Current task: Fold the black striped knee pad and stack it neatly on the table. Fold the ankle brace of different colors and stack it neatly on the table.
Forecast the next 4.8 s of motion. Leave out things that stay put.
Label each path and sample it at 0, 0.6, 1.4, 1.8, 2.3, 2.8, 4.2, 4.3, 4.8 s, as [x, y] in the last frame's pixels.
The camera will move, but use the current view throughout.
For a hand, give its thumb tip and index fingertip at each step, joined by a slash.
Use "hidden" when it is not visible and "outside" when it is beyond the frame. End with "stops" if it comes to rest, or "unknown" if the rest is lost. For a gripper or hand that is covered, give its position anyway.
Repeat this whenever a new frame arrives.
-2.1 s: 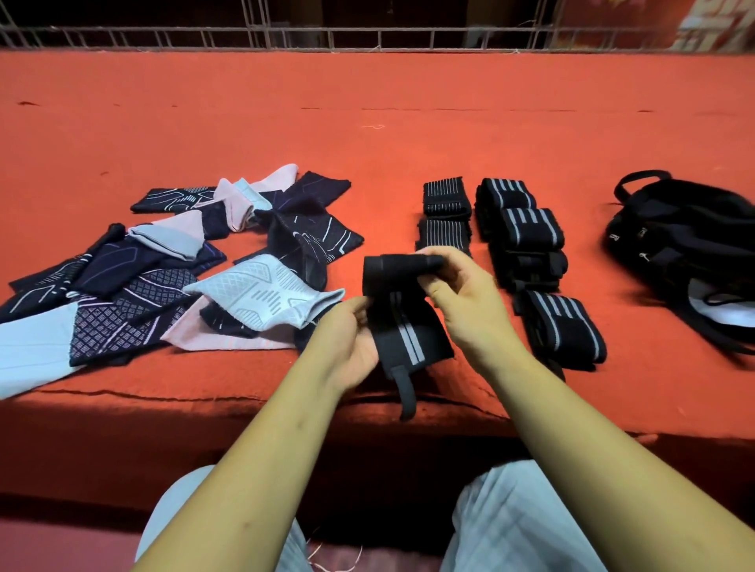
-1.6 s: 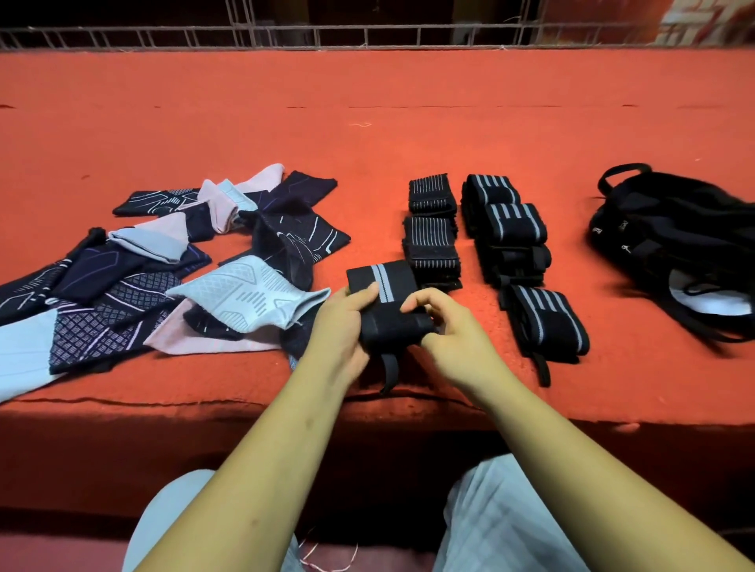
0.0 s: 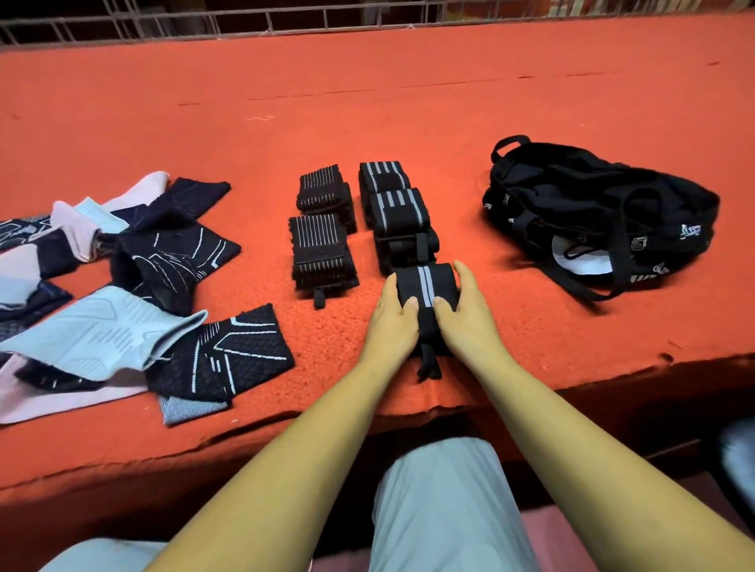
black striped knee pad: [427, 300] [425, 293] [443, 289] stops
black patterned ankle brace: [221, 357] [221, 357] [281, 349] [267, 315] [278, 305] [292, 310] [307, 323] stops
light blue ankle brace: [104, 334] [104, 334] [68, 326] [21, 338] [46, 347] stops
left hand: [412, 302]/[406, 274] [391, 285]/[386, 271] [135, 356]/[158, 325] [109, 307]/[134, 305] [140, 306]/[149, 295] [149, 314]/[147, 338] [240, 374]/[231, 372] [225, 364]/[220, 366] [167, 340]/[158, 335]
right hand: [440, 304]/[451, 267] [435, 275]/[443, 254] [225, 336]/[263, 316] [170, 287]/[189, 279] [211, 278]/[222, 271] [266, 289]/[275, 287] [289, 334]/[277, 329] [293, 333]/[279, 326] [304, 311]/[305, 320]

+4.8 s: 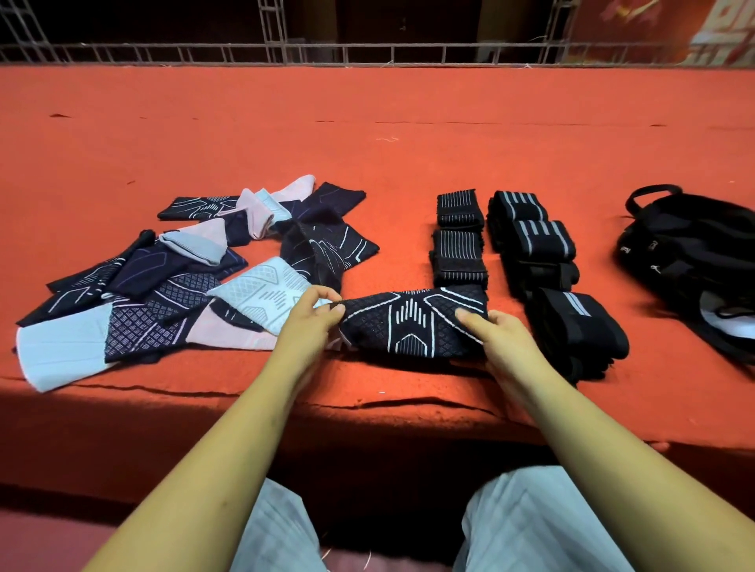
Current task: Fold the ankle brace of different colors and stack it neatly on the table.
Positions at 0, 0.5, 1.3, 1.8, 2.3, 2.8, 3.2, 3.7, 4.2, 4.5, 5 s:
black patterned ankle brace: [410, 323] [419, 333] [418, 344] [420, 352] [420, 353] [420, 354] [420, 353] [421, 354] [420, 352] [422, 353] [430, 353]
left hand: [341, 312]/[340, 306] [347, 321]/[347, 303] [373, 322]/[361, 314] [369, 367]/[373, 334] [376, 372]/[350, 368] [343, 360]/[356, 351] [351, 375]/[345, 373] [352, 357]/[354, 357] [357, 349]/[343, 340] [373, 326]/[365, 340] [392, 320]/[400, 317]
right hand: [455, 312]/[450, 320] [480, 313]/[469, 307] [474, 306]/[477, 322] [479, 326]/[488, 316] [400, 357]/[397, 328] [401, 355]/[396, 329] [401, 356]/[396, 329] [402, 356]/[397, 329] [400, 358]/[396, 329] [401, 359]/[396, 328] [415, 328]/[405, 323]

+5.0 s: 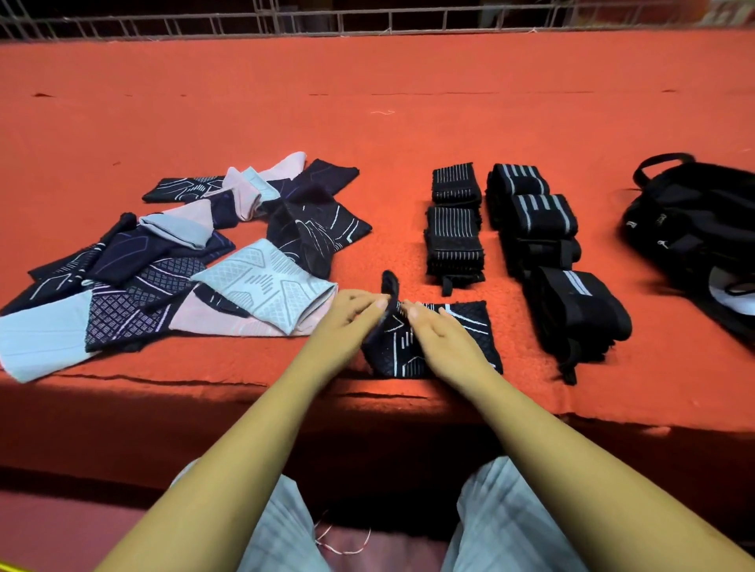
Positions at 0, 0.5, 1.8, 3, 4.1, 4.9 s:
black patterned ankle brace: [422, 337] [432, 337] [430, 334] [471, 323] [473, 319] [477, 317]
left hand: [382, 303]/[391, 299] [423, 349]/[416, 308] [410, 306]/[405, 299] [460, 289]/[461, 287] [460, 284]/[455, 280] [286, 327]/[288, 303]
right hand: [407, 311]/[397, 305] [433, 300]/[439, 293] [428, 341]/[429, 326] [488, 305]/[501, 312] [489, 331]/[489, 330] [308, 321]/[308, 290]

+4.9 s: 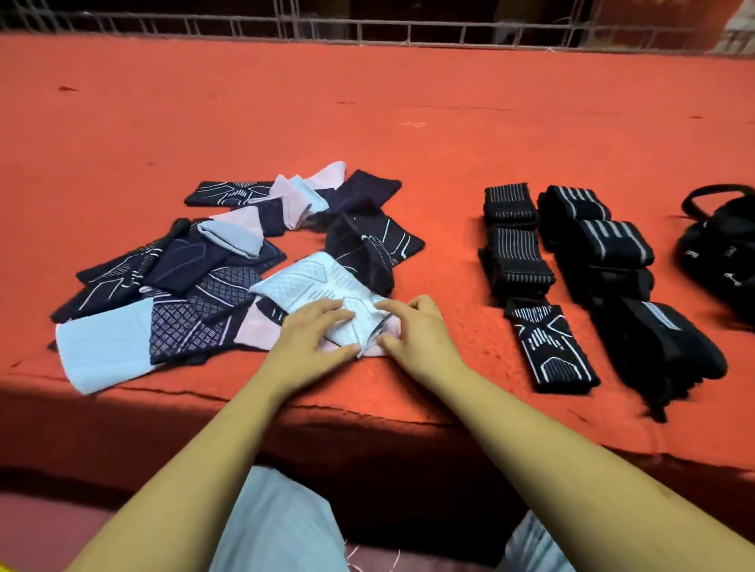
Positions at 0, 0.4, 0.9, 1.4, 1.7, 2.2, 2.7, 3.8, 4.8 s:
light blue ankle brace: [324, 294] [322, 292] [393, 277] [425, 325] [423, 339] [435, 339] [436, 339] [436, 341] [469, 331]
left hand: [357, 347]/[352, 321] [356, 339]/[357, 322] [392, 294]/[380, 287] [363, 295]/[366, 302] [360, 323]/[363, 307] [403, 332]/[413, 316] [416, 335]/[415, 319] [412, 328]/[409, 309] [454, 307]/[461, 309]
right hand: [377, 341]/[375, 309] [378, 321]/[377, 321] [420, 276]/[422, 284] [489, 323]/[488, 325] [483, 345]/[489, 338] [436, 353]/[425, 348] [443, 339]/[447, 345] [439, 347]/[431, 329] [476, 336]/[483, 330]

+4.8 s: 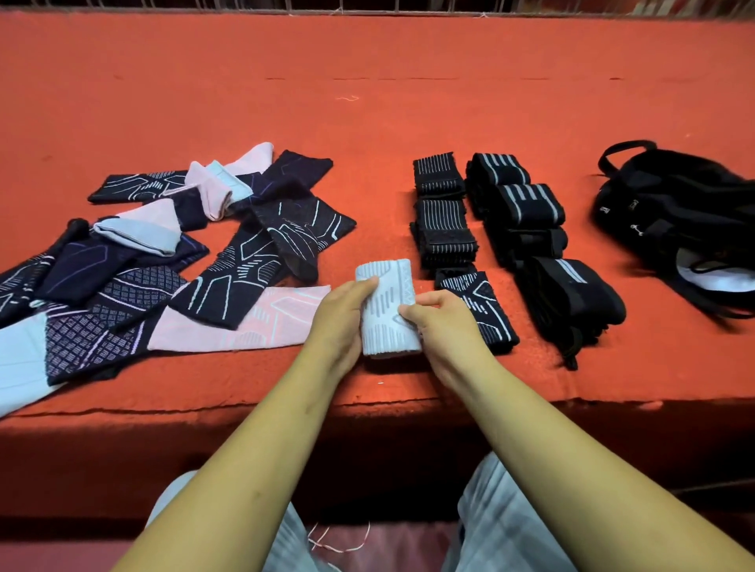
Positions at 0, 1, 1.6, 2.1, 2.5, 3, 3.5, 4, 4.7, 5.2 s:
light blue ankle brace: [388, 308] [479, 298] [472, 299] [470, 306] stops
pink ankle brace: [248, 323] [248, 323] [248, 323] [276, 317] [261, 311] [322, 312] [320, 345] [337, 347] stops
left hand: [377, 284]/[385, 286] [452, 296]/[453, 275] [441, 300]/[439, 280] [272, 328]/[272, 315] [251, 342]/[258, 311] [250, 298]/[256, 301] [258, 311]/[260, 320] [308, 340]/[316, 319] [313, 355]/[315, 321] [308, 351]/[305, 320]
right hand: [400, 311]/[407, 305] [495, 304]/[495, 290] [494, 295]/[485, 277] [301, 354]/[300, 320] [296, 312]/[300, 314] [370, 281]/[389, 283] [316, 369]/[313, 339] [327, 329]/[327, 345] [338, 339]/[342, 319] [335, 350]/[333, 320]

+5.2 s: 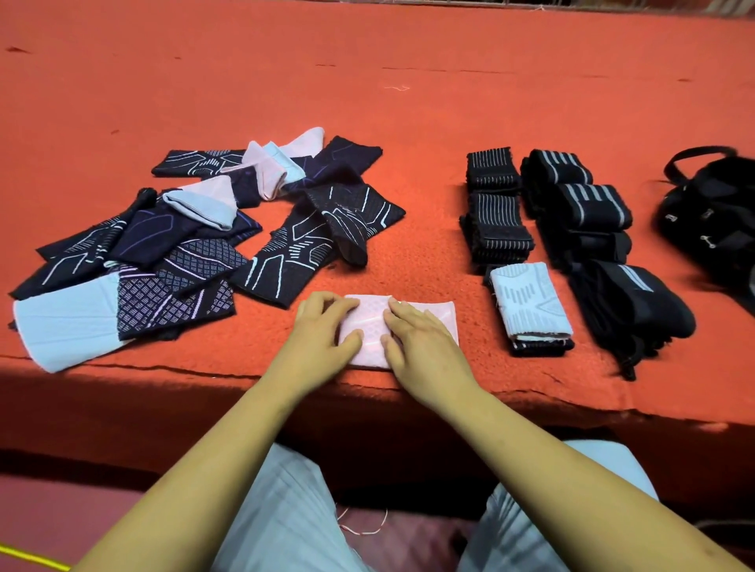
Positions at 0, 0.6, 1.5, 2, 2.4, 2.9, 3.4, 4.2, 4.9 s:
pink ankle brace: [382, 331] [410, 325] [456, 315] [558, 273] [546, 284] [534, 283] stops
black patterned ankle brace: [342, 226] [342, 226] [342, 226] [342, 226] [342, 226] [342, 226] [334, 228] [347, 216] [366, 281]
left hand: [360, 333]/[355, 303] [377, 311]/[393, 293] [441, 282]/[444, 280] [511, 270]/[506, 240] [510, 289]/[494, 262] [460, 262]/[462, 247] [295, 283]/[281, 272] [286, 254]/[289, 255] [326, 266]/[324, 253]
right hand: [384, 334]/[383, 306] [428, 320]/[405, 317] [467, 303]/[468, 309] [564, 276]/[580, 259] [553, 299]/[557, 275] [536, 248]/[530, 229] [330, 270]/[352, 234] [380, 201]/[359, 192] [416, 247]/[397, 262]

